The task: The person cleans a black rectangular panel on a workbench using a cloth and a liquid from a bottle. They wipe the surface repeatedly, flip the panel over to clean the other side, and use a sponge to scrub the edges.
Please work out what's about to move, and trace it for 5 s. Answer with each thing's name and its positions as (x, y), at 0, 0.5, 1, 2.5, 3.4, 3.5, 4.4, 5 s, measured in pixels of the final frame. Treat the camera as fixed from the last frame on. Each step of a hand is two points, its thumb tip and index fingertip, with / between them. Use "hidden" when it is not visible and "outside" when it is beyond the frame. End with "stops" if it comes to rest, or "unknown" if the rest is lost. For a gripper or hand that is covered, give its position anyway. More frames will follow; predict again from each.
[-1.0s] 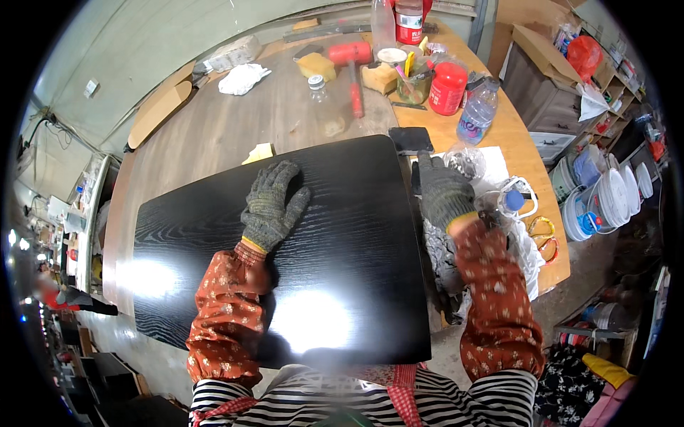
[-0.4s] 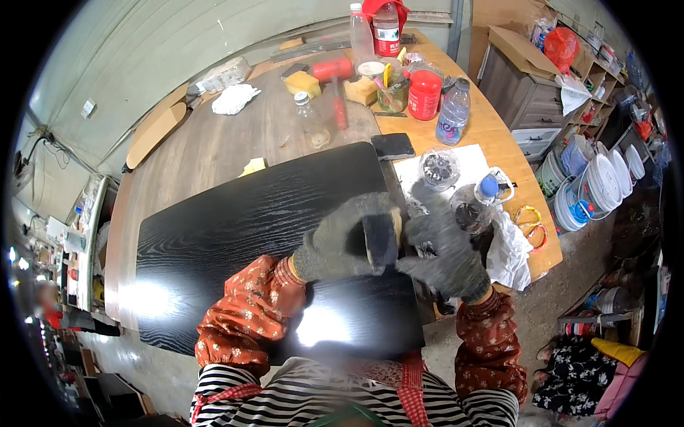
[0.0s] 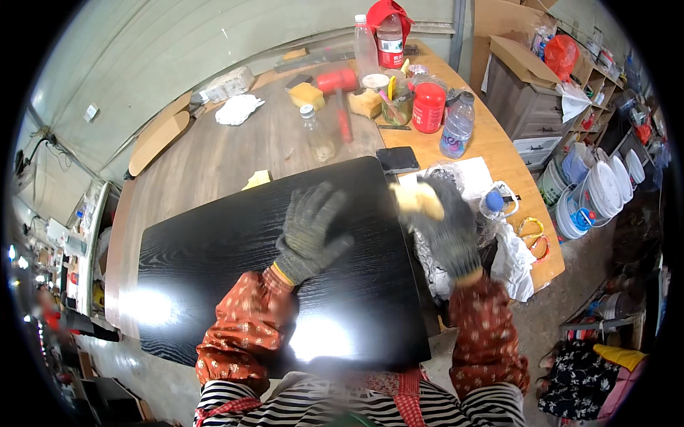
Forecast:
yellow sponge with dark sanding pad: (416, 200) (417, 261) (396, 139) (450, 359) (247, 387) (223, 384) (145, 349) (129, 352)
left hand: (354, 244)/(346, 198) (344, 226)/(341, 198) (346, 224)/(343, 200) (340, 242)/(345, 222) (146, 313)/(145, 298) (146, 313)/(144, 298) (138, 312)/(138, 303) (141, 292)/(141, 279)
right hand: (403, 213)/(413, 182) (416, 264)/(415, 239) (388, 153)/(399, 139) (435, 365)/(467, 359) (261, 389)/(273, 389) (230, 388)/(237, 385) (145, 356)/(140, 349) (134, 358)/(130, 350)

